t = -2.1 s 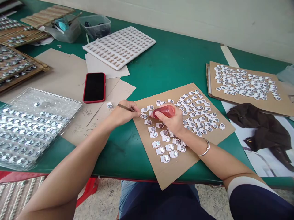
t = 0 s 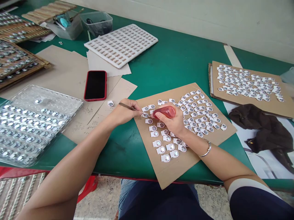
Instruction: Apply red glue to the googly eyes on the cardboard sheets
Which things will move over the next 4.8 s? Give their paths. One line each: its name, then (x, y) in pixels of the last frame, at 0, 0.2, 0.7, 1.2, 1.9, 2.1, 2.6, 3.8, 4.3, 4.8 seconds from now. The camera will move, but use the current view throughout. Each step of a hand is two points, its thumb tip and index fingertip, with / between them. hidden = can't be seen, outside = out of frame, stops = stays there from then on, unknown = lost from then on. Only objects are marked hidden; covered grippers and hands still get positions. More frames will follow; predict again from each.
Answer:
red glue squeeze bottle: (164, 112) (165, 112) (164, 113) (162, 114) (179, 103) (185, 96) (199, 54) (190, 62) (188, 65) (174, 70)
metal tweezers: (129, 108) (128, 108) (129, 107) (129, 107) (129, 108) (128, 104) (132, 110) (134, 112) (135, 112) (143, 117)
left hand: (143, 114)/(140, 114) (143, 113)/(140, 114) (143, 113)/(140, 114) (143, 114)/(140, 114) (142, 112)/(140, 112) (141, 105)/(138, 106) (142, 109)/(142, 110) (143, 110)/(143, 111) (143, 111)/(143, 112) (145, 114)/(146, 118)
right hand: (156, 114)/(160, 110) (156, 114)/(160, 111) (156, 115)/(159, 111) (154, 115)/(158, 111) (177, 96)/(174, 100) (190, 88)/(180, 93) (204, 35)/(189, 56) (195, 40)/(186, 65) (190, 43)/(185, 64) (169, 56)/(171, 71)

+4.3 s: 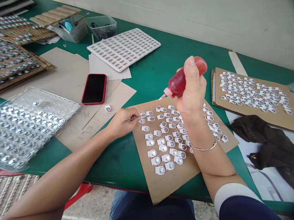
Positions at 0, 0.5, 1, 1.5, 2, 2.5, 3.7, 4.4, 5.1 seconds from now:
red glue squeeze bottle: (186, 78) (171, 82) (147, 98) (145, 100) (145, 101) (145, 100) (147, 98) (147, 98) (169, 101)
metal tweezers: (131, 120) (139, 125) (146, 129) (145, 128) (145, 128) (145, 129) (144, 130) (144, 129) (133, 120)
left hand: (139, 118)/(140, 119) (141, 122)/(142, 126) (146, 125)/(146, 131) (144, 125)/(145, 128) (145, 125)/(145, 129) (145, 125)/(145, 128) (144, 126)/(144, 131) (142, 127)/(144, 130) (139, 119)/(140, 121)
right hand: (188, 57)/(182, 77) (166, 67)/(168, 82) (137, 98)/(146, 100) (134, 102)/(143, 101) (134, 102)/(142, 101) (134, 102)/(142, 101) (137, 98)/(145, 98) (136, 99)/(146, 100) (163, 96)/(166, 95)

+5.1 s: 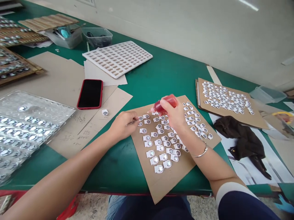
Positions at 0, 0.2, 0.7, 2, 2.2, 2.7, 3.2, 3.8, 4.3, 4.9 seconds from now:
red glue squeeze bottle: (165, 104) (161, 113) (158, 114) stops
right hand: (161, 100)/(162, 99) (156, 111)/(159, 110) (153, 113)/(155, 111) (151, 116)/(154, 112) (150, 116)/(154, 113) (150, 116)/(154, 112) (150, 117)/(154, 114) (154, 115)/(156, 113) (151, 116)/(155, 114) (151, 116)/(154, 115)

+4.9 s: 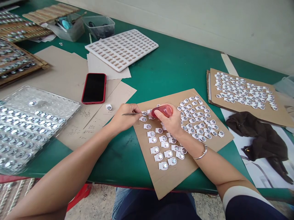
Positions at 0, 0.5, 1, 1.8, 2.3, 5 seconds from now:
red glue squeeze bottle: (162, 111) (162, 112) (160, 112) (160, 112) (181, 99) hidden
metal tweezers: (132, 114) (130, 113) (130, 112) (130, 112) (119, 102) (125, 109)
left hand: (142, 115)/(140, 116) (142, 114)/(140, 115) (143, 114)/(140, 115) (142, 114)/(140, 115) (136, 102)/(132, 103) (122, 117)/(120, 127)
right hand: (156, 111)/(159, 110) (155, 112)/(158, 110) (154, 113)/(157, 109) (154, 113)/(157, 109) (184, 94)/(177, 95) unknown

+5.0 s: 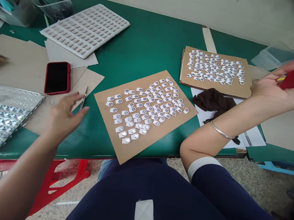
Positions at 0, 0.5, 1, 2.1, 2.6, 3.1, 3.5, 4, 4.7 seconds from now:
red glue squeeze bottle: hidden hidden hidden (205, 92) (206, 92) (205, 91) (207, 91) (211, 92) (216, 90)
white tab with googly eye: (73, 97) (73, 97) (73, 97) (76, 92) (102, 86) (110, 90) hidden hidden (113, 89)
left hand: (80, 105)/(83, 115) (87, 115)/(98, 114) (90, 110)/(95, 110) (85, 94)/(82, 92) (109, 88)/(107, 84) (116, 90)/(112, 91) (121, 101)/(116, 100) (122, 101)/(116, 98) (122, 117)/(126, 114)

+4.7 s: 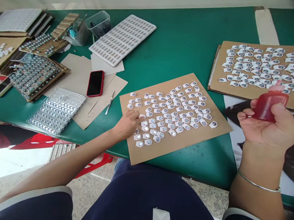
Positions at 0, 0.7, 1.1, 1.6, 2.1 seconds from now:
red glue squeeze bottle: (270, 105) (270, 105) (271, 105) (274, 106) (276, 104)
left hand: (140, 121)/(143, 119) (140, 120)/(143, 120) (141, 127)/(146, 126) (143, 127)/(145, 127) (144, 124)/(150, 123)
right hand: (273, 108)/(266, 103) (276, 108)/(268, 102) (277, 108)/(267, 100) (281, 107)/(270, 100) (282, 107)/(271, 100)

